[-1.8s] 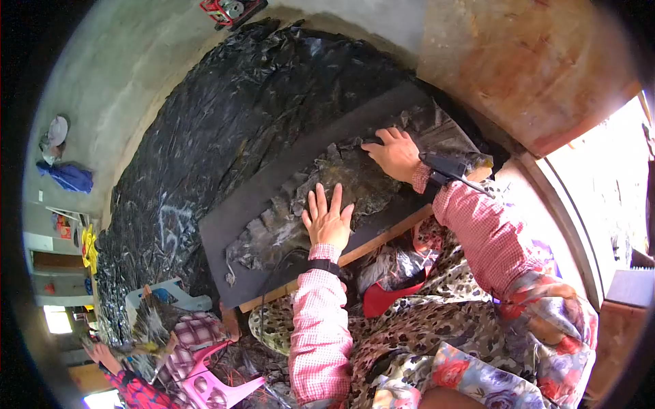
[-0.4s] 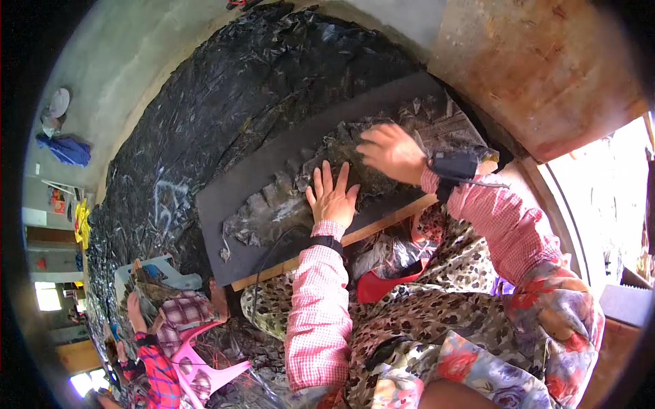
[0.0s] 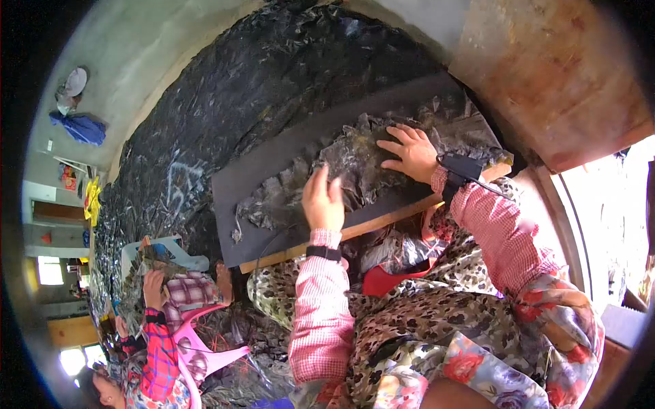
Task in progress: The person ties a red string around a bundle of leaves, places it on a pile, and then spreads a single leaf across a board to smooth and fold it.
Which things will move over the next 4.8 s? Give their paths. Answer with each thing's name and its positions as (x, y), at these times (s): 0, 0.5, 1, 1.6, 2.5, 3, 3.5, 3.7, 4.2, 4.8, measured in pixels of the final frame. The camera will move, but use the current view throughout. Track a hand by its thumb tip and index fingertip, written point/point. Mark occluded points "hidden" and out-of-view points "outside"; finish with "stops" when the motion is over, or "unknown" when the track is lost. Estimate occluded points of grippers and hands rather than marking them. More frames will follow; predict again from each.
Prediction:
short ragged grey kelp piece: (377, 151) (372, 151) (339, 152) (338, 119) (361, 120) (353, 130) (364, 170) (361, 175) (383, 146) (341, 168)
left hand: (340, 179)/(332, 168) (356, 186)/(347, 191) (346, 170)/(361, 181) (362, 165)/(366, 167) (389, 185)/(385, 181) (376, 178)/(375, 167) (362, 196)/(362, 203) (356, 186)/(357, 185) (359, 191)/(358, 197) (341, 193)/(341, 202)
right hand: (384, 165)/(380, 141) (378, 195)/(371, 179) (377, 163)/(372, 158) (402, 172)/(379, 193) (415, 144)/(401, 145) (394, 137)/(388, 127) (372, 181)/(374, 192) (375, 172)/(378, 188) (401, 169)/(401, 174) (396, 175)/(408, 185)

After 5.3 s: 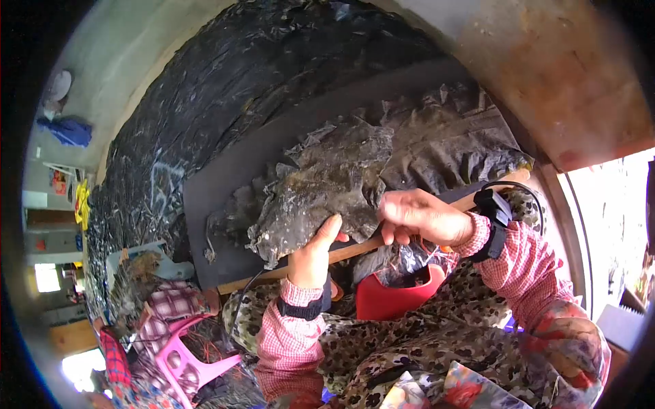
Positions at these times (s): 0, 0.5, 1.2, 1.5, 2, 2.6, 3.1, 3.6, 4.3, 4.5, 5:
short ragged grey kelp piece: (325, 186) (359, 164) (330, 165) (325, 173) (347, 161) stops
left hand: (337, 220)/(338, 217) (304, 195)/(319, 205) (281, 192)/(282, 201) (276, 191)/(278, 190) (292, 202)/(266, 179) (381, 206)/(386, 181) stops
right hand: (385, 203)/(380, 225) (392, 177)/(388, 184) (406, 180)/(403, 175) (401, 180)/(393, 151) (403, 187)/(395, 179) (397, 116)/(398, 112) (397, 113)/(392, 101) (390, 139)/(393, 126) (396, 141)/(388, 127) (399, 137)/(394, 126) (406, 104)/(398, 99)

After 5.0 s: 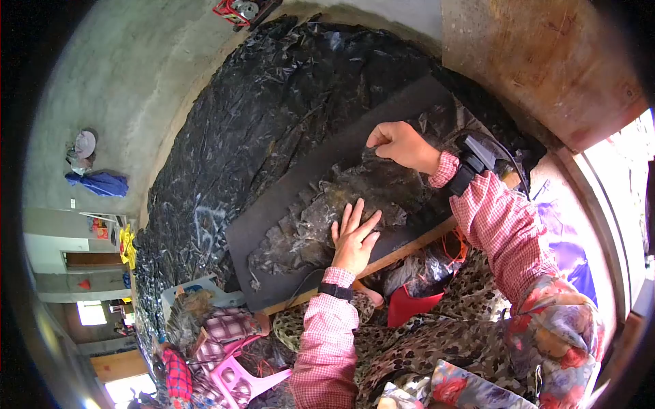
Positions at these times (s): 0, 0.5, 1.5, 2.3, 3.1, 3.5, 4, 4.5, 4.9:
right hand: (379, 149)/(373, 146) (383, 155)/(379, 153) (384, 148)/(377, 142) (383, 165)/(376, 157) (404, 176)/(393, 161) (392, 180)/(392, 163) (388, 191)/(388, 168) (386, 198)/(391, 166) (388, 204)/(392, 166)

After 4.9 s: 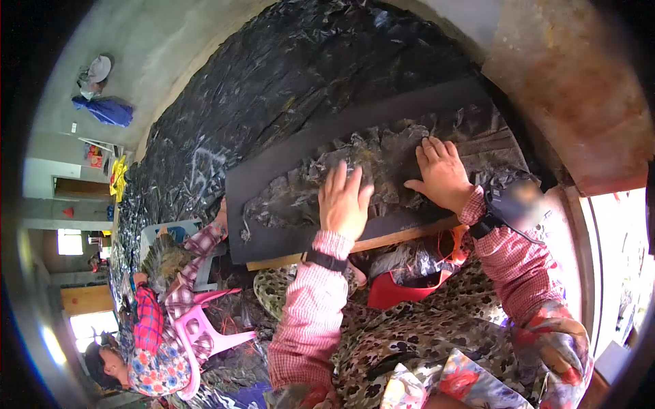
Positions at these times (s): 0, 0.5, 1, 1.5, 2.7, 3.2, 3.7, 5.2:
long olive-brown kelp leaf: (481, 143) (481, 143) (481, 143) (481, 143) (481, 143) (485, 158) (495, 161) (505, 119)
left hand: (371, 192)/(359, 170) (395, 183)/(387, 153) (419, 206)/(412, 164) (419, 198)/(408, 161) (412, 189)/(396, 151) (442, 188)/(436, 165) (454, 190)/(448, 174) (454, 130)/(455, 121)
right hand: (409, 182)/(422, 147) (418, 191)/(424, 148) (419, 163)/(413, 143) (409, 152)/(410, 131) (536, 183)/(515, 196) (526, 163)/(507, 166) (531, 158)/(520, 157) (544, 70)/(542, 67)

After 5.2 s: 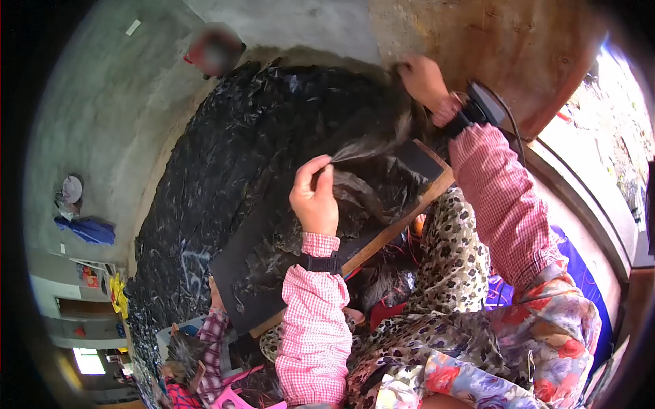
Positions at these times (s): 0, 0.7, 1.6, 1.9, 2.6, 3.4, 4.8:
long olive-brown kelp leaf: (374, 133) (386, 126) (401, 168) (413, 155) (364, 138) (337, 200) (395, 147)
left hand: (328, 168)/(326, 161) (328, 227)/(314, 209) (360, 184)/(355, 176) (385, 205)/(376, 183) (295, 190)/(309, 185) (227, 241)/(234, 229) (384, 103)/(380, 104)
right hand: (399, 66)/(399, 64) (484, 14)/(477, 6) (439, 146)/(423, 156) (456, 124)/(436, 129) (399, 207)/(376, 196) (419, 148)/(417, 134) (426, 137)/(425, 134)

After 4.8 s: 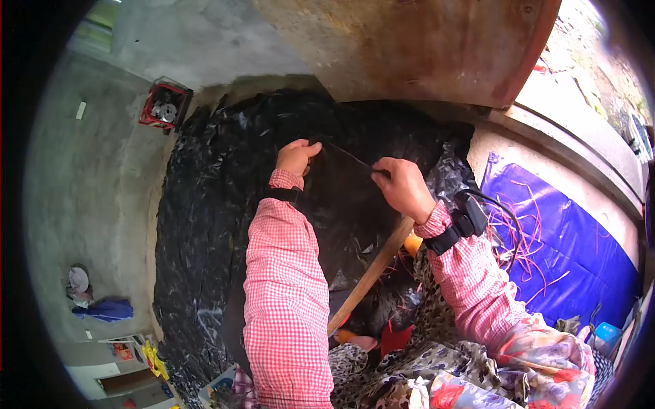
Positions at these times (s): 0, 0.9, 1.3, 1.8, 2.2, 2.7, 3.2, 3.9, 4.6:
long olive-brown kelp leaf: (343, 199) (315, 260) (318, 251) (313, 250) (304, 264) (312, 255) (313, 259) (313, 256) (316, 254)
left hand: (320, 143)/(317, 143) (240, 333)/(233, 321) (247, 343)/(244, 337) (222, 352)/(220, 346) (222, 353)/(219, 344) (231, 380)/(226, 372) (248, 368)/(243, 361) (253, 364)/(248, 357) (258, 361)/(253, 354)
right hand: (376, 176)/(376, 170) (377, 169)/(375, 156) (377, 168)/(377, 159) (340, 242)/(338, 234) (339, 170)/(338, 157) (346, 152)/(349, 145) (340, 159)/(346, 153) (346, 136)/(349, 133) (360, 130)/(371, 134)

